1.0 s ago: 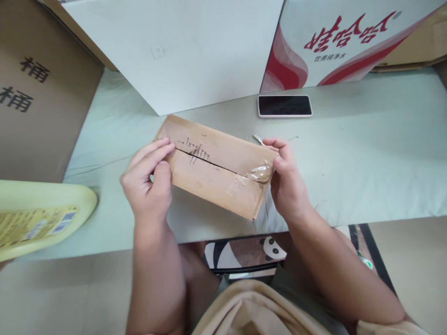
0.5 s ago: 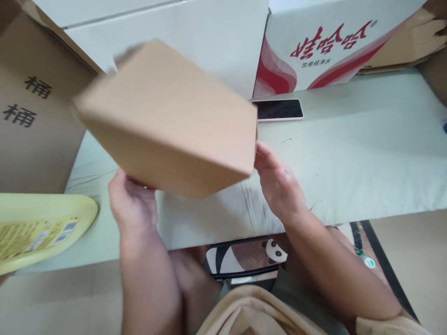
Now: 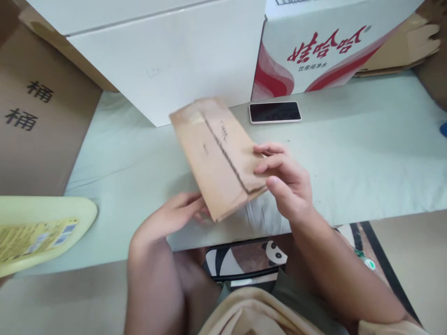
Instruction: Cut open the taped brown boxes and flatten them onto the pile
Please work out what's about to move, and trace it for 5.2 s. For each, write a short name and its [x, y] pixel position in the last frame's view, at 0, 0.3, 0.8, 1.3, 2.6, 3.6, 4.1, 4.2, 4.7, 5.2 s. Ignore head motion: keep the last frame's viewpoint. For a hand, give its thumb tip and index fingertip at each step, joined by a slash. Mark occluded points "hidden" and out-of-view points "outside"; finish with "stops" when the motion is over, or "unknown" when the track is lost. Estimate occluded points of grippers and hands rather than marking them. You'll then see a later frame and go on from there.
small taped brown cardboard box: [218, 158] [212, 170] [209, 193] [232, 211] [234, 208] [231, 210] stops
white utility knife: [249, 147] [249, 147] [249, 147] [249, 147] [261, 158] [242, 194] [236, 202] [235, 201] [232, 200] [231, 198]
right hand: [259, 178]/[251, 173] [244, 183]/[234, 165] [237, 208]/[227, 198] [238, 198]/[228, 185] [266, 167]/[269, 168] [242, 203]/[226, 194] [241, 205]/[227, 203] [243, 204]/[229, 202] [236, 207]/[224, 201] [236, 205]/[224, 199]

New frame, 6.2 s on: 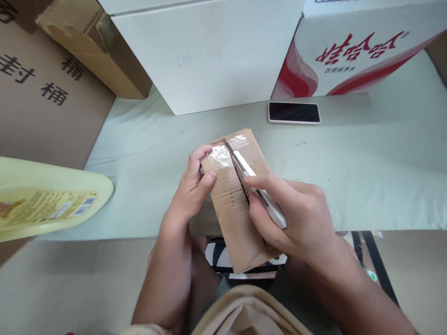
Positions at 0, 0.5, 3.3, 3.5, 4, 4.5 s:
small taped brown cardboard box: [242, 199] [242, 198] [228, 157] [249, 134] [227, 143] [234, 140]
white utility knife: [256, 184] [264, 198] hidden hidden hidden hidden
right hand: [261, 195]/[250, 195] [264, 201]/[255, 204] [286, 181]/[270, 155] [257, 182]/[259, 163] [245, 185]/[246, 170] [259, 164]/[270, 147]

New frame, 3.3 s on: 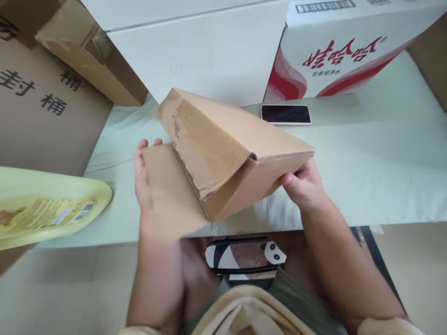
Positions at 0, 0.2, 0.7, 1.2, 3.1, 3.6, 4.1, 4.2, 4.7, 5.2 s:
small taped brown cardboard box: [220, 160] [241, 137] [219, 147] [226, 143] [206, 152] [211, 151] [216, 118] [226, 108] outside outside
right hand: [274, 180]/[260, 157] [249, 183]/[252, 165] [238, 186]/[240, 171] [251, 166]/[262, 149] [278, 154]/[284, 152] [274, 147]/[272, 143] unknown

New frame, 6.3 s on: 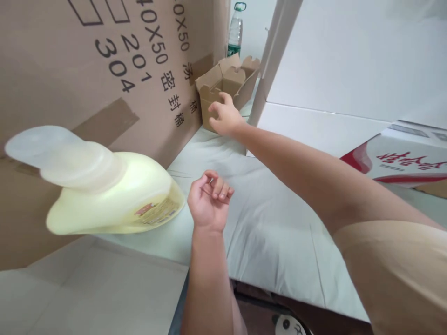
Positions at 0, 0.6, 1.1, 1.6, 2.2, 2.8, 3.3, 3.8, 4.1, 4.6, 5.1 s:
taped brown cardboard box with torn flap: [225, 91] [214, 105] [308, 210] [355, 218] [349, 226] [349, 223] [357, 226] [355, 225] [352, 224] [315, 199] [354, 211]
left hand: [206, 175]/[212, 180] [211, 176]/[217, 181] [236, 174]/[235, 167] [305, 186]/[288, 181] [301, 190]/[290, 176] [301, 189]/[296, 177] [305, 192]/[301, 184] [302, 192]/[301, 186] [296, 190]/[299, 185] [260, 177]/[263, 169] [302, 203]/[289, 225]
right hand: [213, 120]/[209, 114] [215, 126]/[206, 120] [361, 223]/[368, 225] [375, 245]/[366, 230] [391, 265]/[367, 232] [381, 256]/[356, 238] [391, 259]/[366, 241] [378, 269]/[358, 252] [378, 272]/[364, 250] [372, 237]/[330, 211] [380, 253]/[365, 215]

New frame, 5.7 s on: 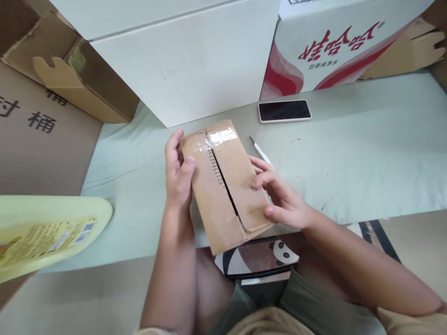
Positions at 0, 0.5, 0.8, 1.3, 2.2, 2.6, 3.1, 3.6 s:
taped brown cardboard box with torn flap: [227, 186] [227, 194] [228, 194] stops
white utility knife: [263, 154] [263, 154] [263, 154] [281, 134] [228, 189] [226, 189] [227, 193] [233, 196]
left hand: [192, 158]/[184, 134] [191, 162]/[186, 147] [191, 163]/[186, 148] [194, 164]/[189, 148] [197, 167]/[194, 151] [197, 167]/[194, 152] [197, 167]/[194, 151] [194, 164]/[190, 147]
right hand: [260, 213]/[250, 190] [264, 205]/[252, 191] [267, 167]/[271, 155] [288, 141]/[290, 132] [238, 215]/[216, 203] [236, 216]/[213, 204] [235, 218]/[215, 213] [240, 226]/[220, 216]

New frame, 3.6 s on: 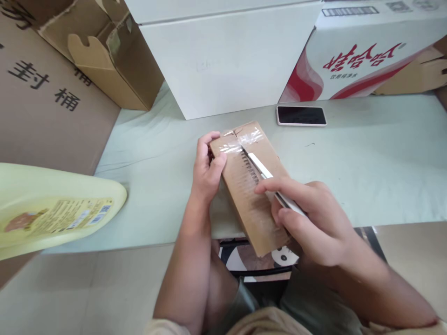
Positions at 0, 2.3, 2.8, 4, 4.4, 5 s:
taped brown cardboard box with torn flap: [253, 188] [257, 130] [248, 128] [234, 176] [223, 148] [239, 128]
left hand: [225, 153]/[219, 137] [210, 142]/[223, 152] [207, 145]/[201, 142] unknown
right hand: [277, 211]/[255, 201] [268, 171]/[270, 165] [277, 160]/[287, 146] [303, 149]/[298, 162] [295, 152]/[296, 149] [296, 149]/[292, 158]

